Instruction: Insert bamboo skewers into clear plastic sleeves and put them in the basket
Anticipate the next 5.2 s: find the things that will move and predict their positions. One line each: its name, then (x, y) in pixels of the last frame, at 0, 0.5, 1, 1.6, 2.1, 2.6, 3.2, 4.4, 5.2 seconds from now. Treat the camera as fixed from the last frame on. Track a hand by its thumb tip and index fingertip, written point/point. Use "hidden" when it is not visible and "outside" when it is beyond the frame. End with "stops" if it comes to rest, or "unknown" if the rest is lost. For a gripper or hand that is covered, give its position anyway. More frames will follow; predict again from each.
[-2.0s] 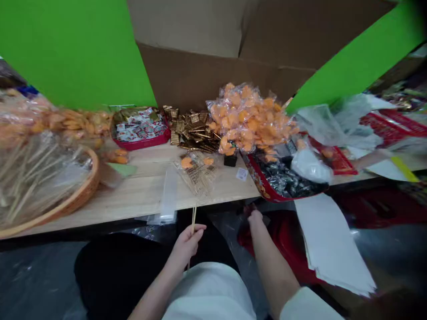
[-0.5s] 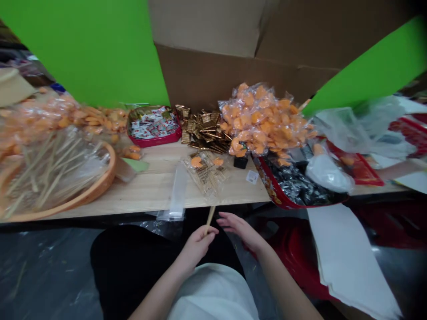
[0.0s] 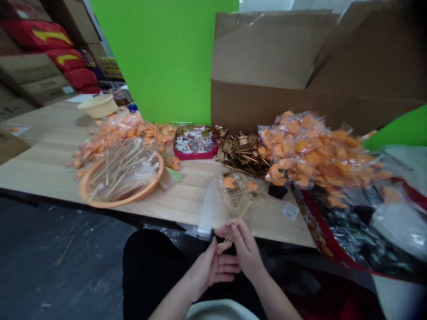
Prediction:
small bunch of bamboo skewers: (235, 228) (242, 229) (218, 200) (268, 190) (221, 212) (198, 245) hidden (214, 252) (224, 278)
clear plastic sleeve: hidden (204, 210) (202, 204) (197, 236) (205, 249) (202, 248) (211, 239) (216, 253) (228, 276)
left hand: (216, 238)/(233, 247) (206, 199)/(210, 197) (207, 217)/(193, 189) (209, 224)/(207, 214) (215, 239)/(217, 230) (216, 228)/(215, 212) (215, 223)/(221, 216) (211, 216)/(216, 214) (228, 234)/(229, 229)
right hand: (237, 222)/(231, 223) (234, 215)/(230, 221) (205, 205)/(207, 209) (267, 185)/(251, 197) (217, 207)/(209, 212) (228, 206)/(224, 194) (224, 223)/(218, 215) (262, 254)/(265, 262) (236, 234)/(229, 225)

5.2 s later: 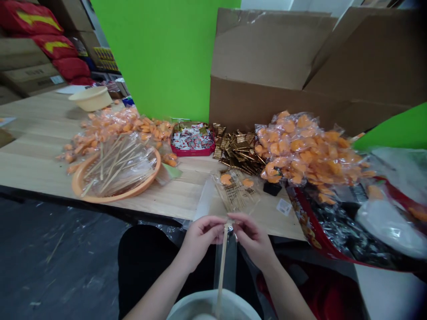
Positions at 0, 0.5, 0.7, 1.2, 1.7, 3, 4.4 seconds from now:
small bunch of bamboo skewers: (222, 269) (227, 266) (221, 247) hidden hidden hidden hidden
clear plastic sleeve: (225, 268) (230, 268) (221, 246) hidden hidden hidden hidden
small bunch of bamboo skewers: hidden hidden hidden hidden hidden (228, 210) (214, 206)
left hand: (226, 227)/(227, 223) (229, 231)/(229, 219) (225, 225)/(222, 211) (135, 172)/(136, 173) (196, 216)/(197, 208) (204, 201)/(208, 198) (209, 221)/(215, 221)
right hand: (233, 228)/(227, 219) (241, 232)/(229, 223) (240, 220)/(232, 214) (241, 205)/(241, 206) (245, 209)/(245, 214) (224, 199)/(220, 207) (208, 212)/(213, 203)

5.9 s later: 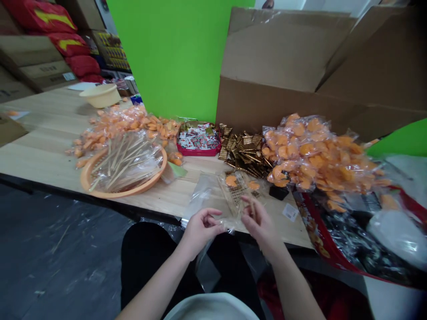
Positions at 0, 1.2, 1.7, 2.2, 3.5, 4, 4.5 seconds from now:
small bunch of bamboo skewers: (254, 213) (254, 199) (234, 215) (201, 255) (226, 237) (233, 251) (234, 264)
clear plastic sleeve: (209, 242) (210, 248) (210, 251) (203, 255) (221, 238) (228, 250) (230, 264)
left hand: (226, 228)/(221, 214) (225, 229)/(225, 222) (230, 238)/(231, 230) (225, 225)/(222, 209) (217, 212)/(222, 214) (228, 215)/(231, 218) (230, 226)/(226, 213)
right hand: (236, 215)/(238, 200) (256, 188)/(249, 203) (242, 196)/(236, 187) (230, 214)/(226, 218) (263, 230)/(259, 232) (247, 237)/(243, 225) (240, 231)/(229, 228)

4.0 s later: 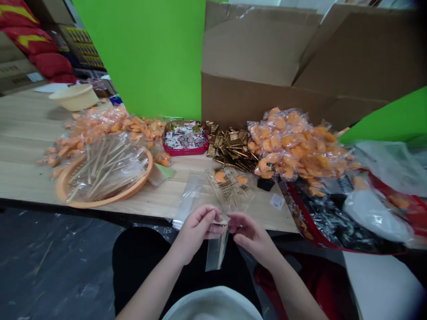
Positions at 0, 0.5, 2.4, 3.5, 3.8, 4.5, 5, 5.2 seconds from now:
small bunch of bamboo skewers: (222, 246) (223, 259) hidden hidden hidden hidden hidden hidden
clear plastic sleeve: (217, 246) (219, 260) hidden hidden hidden hidden hidden hidden
small bunch of bamboo skewers: hidden hidden hidden (226, 243) (250, 191) (230, 200) (216, 207) (286, 185)
clear plastic sleeve: hidden hidden hidden hidden hidden (189, 201) (197, 221) (201, 227)
left hand: (216, 212)/(219, 215) (218, 223)/(214, 210) (119, 162)/(105, 144) (233, 239)/(233, 237) (208, 218)/(209, 210) (191, 198)/(196, 196) (197, 209)/(200, 199) (204, 219)/(204, 211)
right hand: (236, 231)/(232, 220) (228, 226)/(217, 224) (238, 212)/(238, 213) (232, 244)/(231, 245) (229, 203)/(226, 206) unknown

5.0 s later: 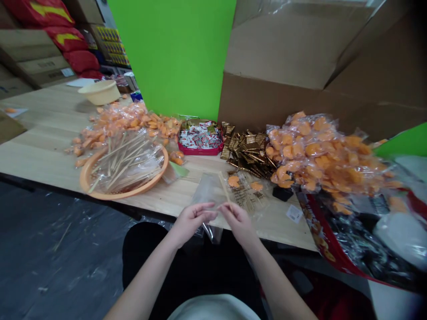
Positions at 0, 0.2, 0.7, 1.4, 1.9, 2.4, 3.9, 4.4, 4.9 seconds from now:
small bunch of bamboo skewers: (232, 213) (321, 201) (257, 204) (233, 221) (217, 233) (193, 266) (224, 236) (246, 263) (235, 263)
clear plastic sleeve: (211, 226) (215, 232) (219, 251) (219, 242) (218, 233) (197, 269) (225, 234) (244, 264) (240, 269)
left hand: (213, 213)/(214, 203) (219, 224)/(218, 216) (229, 235)/(229, 229) (232, 229)/(230, 220) (230, 245)/(225, 209) (229, 225)/(228, 223) (222, 216)/(226, 217) (245, 284)/(258, 242) (243, 245)/(250, 254)
right hand: (226, 205)/(222, 211) (283, 199)/(265, 204) (243, 208)/(234, 221) (233, 219)/(225, 205) (232, 215)/(230, 219) (233, 209)/(231, 203) (265, 230)/(261, 233) (268, 247)/(266, 253) (299, 258)/(299, 261)

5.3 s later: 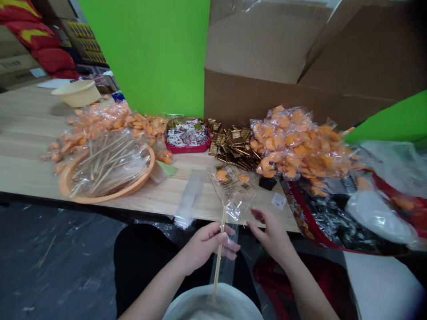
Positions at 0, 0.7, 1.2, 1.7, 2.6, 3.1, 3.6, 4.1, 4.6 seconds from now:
small bunch of bamboo skewers: (220, 253) (215, 264) (211, 261) hidden hidden hidden hidden hidden hidden
clear plastic sleeve: (225, 255) (220, 266) (217, 260) hidden hidden hidden hidden hidden hidden
small bunch of bamboo skewers: hidden hidden hidden hidden (250, 214) (238, 240) (209, 248) (224, 244) (223, 193)
left hand: (228, 232)/(233, 234) (225, 221)/(237, 230) (227, 220)/(233, 230) (123, 155)/(124, 151) (203, 214)/(207, 207) (246, 232)/(246, 230) (207, 204)/(218, 204) (206, 205)/(215, 202) (187, 201)/(191, 199)
right hand: (249, 222)/(249, 213) (237, 222)/(224, 215) (241, 210)/(241, 189) (254, 246)/(255, 245) (246, 206)/(245, 211) unknown

